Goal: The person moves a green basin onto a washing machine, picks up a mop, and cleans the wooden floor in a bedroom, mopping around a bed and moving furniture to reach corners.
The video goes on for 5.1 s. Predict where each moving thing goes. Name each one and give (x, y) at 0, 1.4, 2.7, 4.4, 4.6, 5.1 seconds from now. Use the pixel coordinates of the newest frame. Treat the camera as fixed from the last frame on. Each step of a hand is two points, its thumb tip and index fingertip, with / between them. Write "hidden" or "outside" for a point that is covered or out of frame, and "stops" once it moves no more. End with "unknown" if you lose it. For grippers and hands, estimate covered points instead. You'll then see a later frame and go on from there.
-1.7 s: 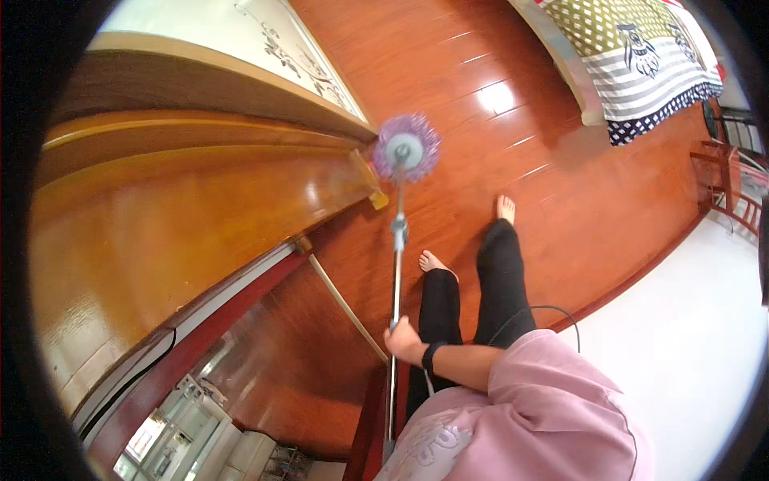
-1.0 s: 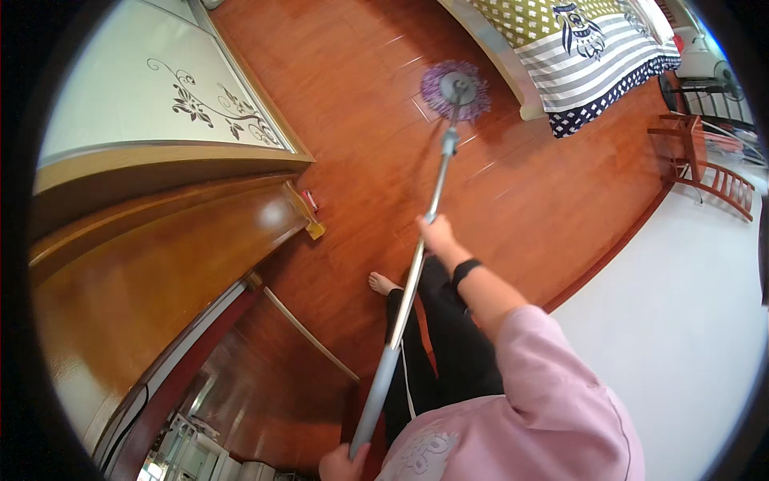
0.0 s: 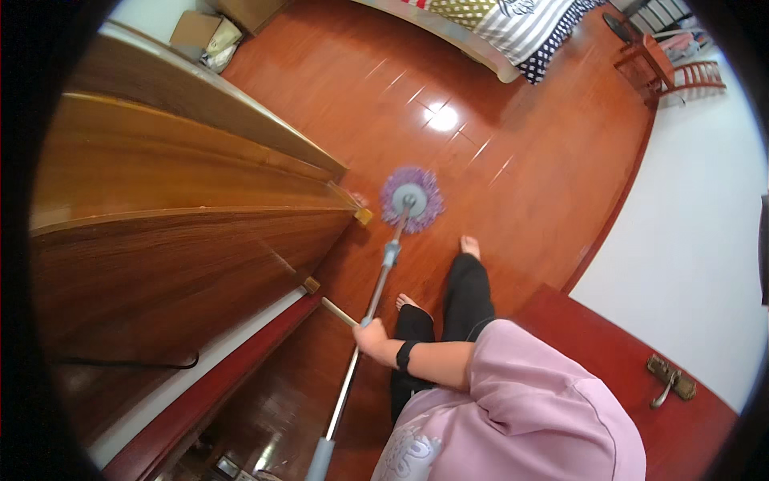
spin mop with purple head: (382, 279) (330, 354) (347, 343) (363, 323) (464, 246) (504, 241)
left hand: outside outside outside outside (338, 436)/(335, 442) (411, 376)/(404, 383)
right hand: (351, 326)/(360, 330) (339, 409)/(341, 399) (380, 383)/(388, 377) (315, 373)/(316, 383) (419, 261)/(416, 269) (466, 258)/(485, 247)

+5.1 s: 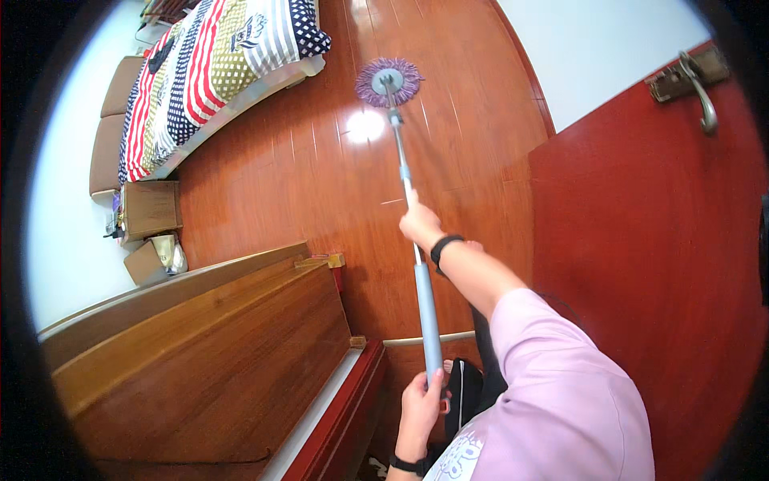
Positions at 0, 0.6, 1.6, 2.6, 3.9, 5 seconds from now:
spin mop with purple head: (404, 171) (423, 394) (473, 285) (468, 265) outside outside
red wooden door with brass handle: (643, 234) (643, 234) (643, 234) (643, 234) hidden (689, 352)
left hand: (439, 370)/(443, 381) outside (475, 441)/(472, 451) outside/(415, 459) unknown
right hand: (409, 217)/(418, 189) (401, 469)/(405, 468) (469, 312)/(476, 304) (447, 303)/(449, 309) (647, 94)/(669, 101) (444, 183)/(462, 239)

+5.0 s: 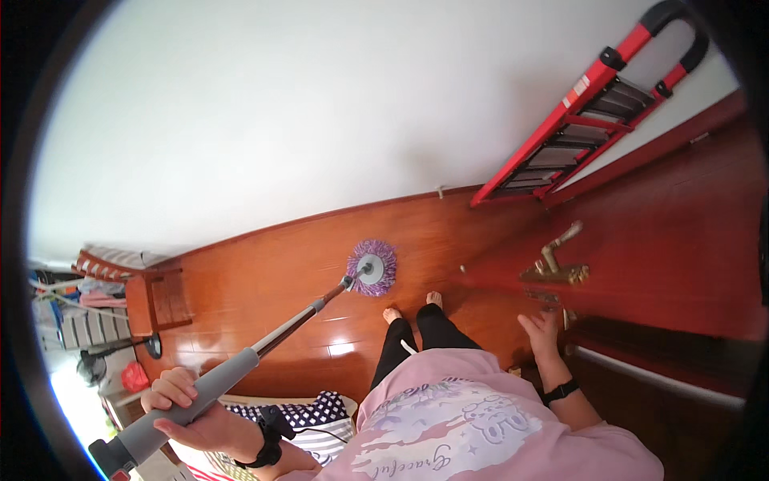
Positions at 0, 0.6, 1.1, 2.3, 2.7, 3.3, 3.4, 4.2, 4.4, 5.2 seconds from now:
spin mop with purple head: (310, 311) (316, 310) (330, 304) (314, 368) (280, 428) (277, 448) (274, 446) (253, 406) (317, 342) (453, 241)
red wooden door with brass handle: (649, 234) (664, 271) (663, 242) stops
red folding stepladder: (589, 126) (589, 126) (589, 126) hidden hidden (304, 151) (296, 142) (287, 145) stops
left hand: (155, 418)/(169, 402) (135, 346)/(156, 349) (142, 356)/(168, 352) outside/(238, 465) outside/(267, 471) outside outside outside unknown
right hand: (522, 314)/(544, 298) (566, 348)/(578, 357) (662, 130)/(664, 125) unknown

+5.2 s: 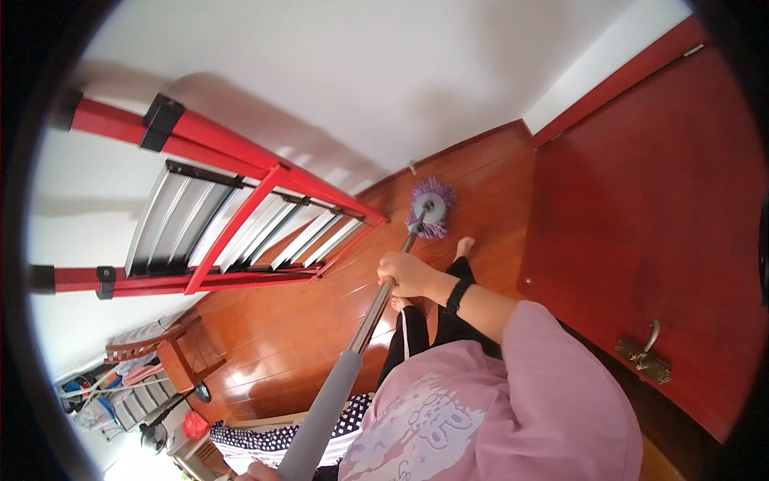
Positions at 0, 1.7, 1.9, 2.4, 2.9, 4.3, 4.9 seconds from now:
spin mop with purple head: (390, 283) (453, 238) (390, 296) (277, 445) outside (279, 429) (272, 394)
red folding stepladder: (228, 222) (228, 222) (228, 222) (228, 222) (228, 222) (246, 183) (456, 41)
left hand: outside outside/(339, 472) outside outside outside outside outside
right hand: (385, 283)/(391, 279) (421, 249)/(434, 247) (364, 317)/(366, 310) (228, 291)/(220, 285) unknown

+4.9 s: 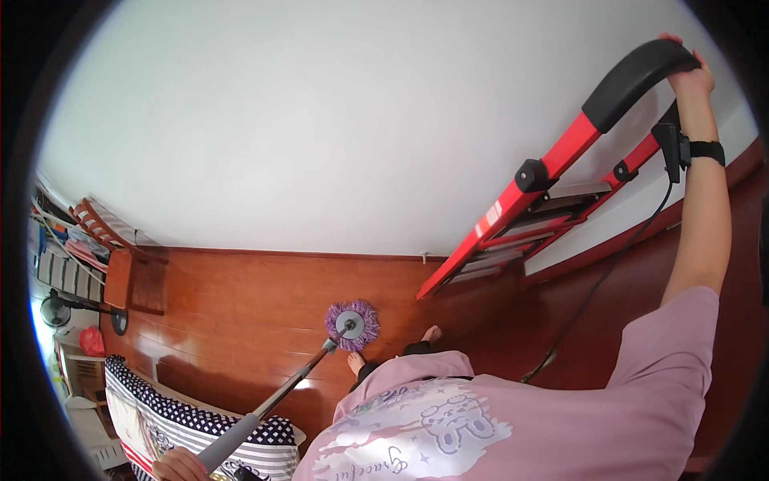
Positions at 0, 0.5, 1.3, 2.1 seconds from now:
spin mop with purple head: (298, 376) (329, 341) (351, 358) (340, 358)
red folding stepladder: (541, 216) (551, 215) (542, 216) (567, 267)
left hand: outside (171, 470)/(184, 453) (203, 478)/(208, 455) (215, 341)/(217, 338)
right hand: (692, 49)/(678, 37) (678, 84)/(666, 71) (607, 86)/(625, 93) (614, 480)/outside

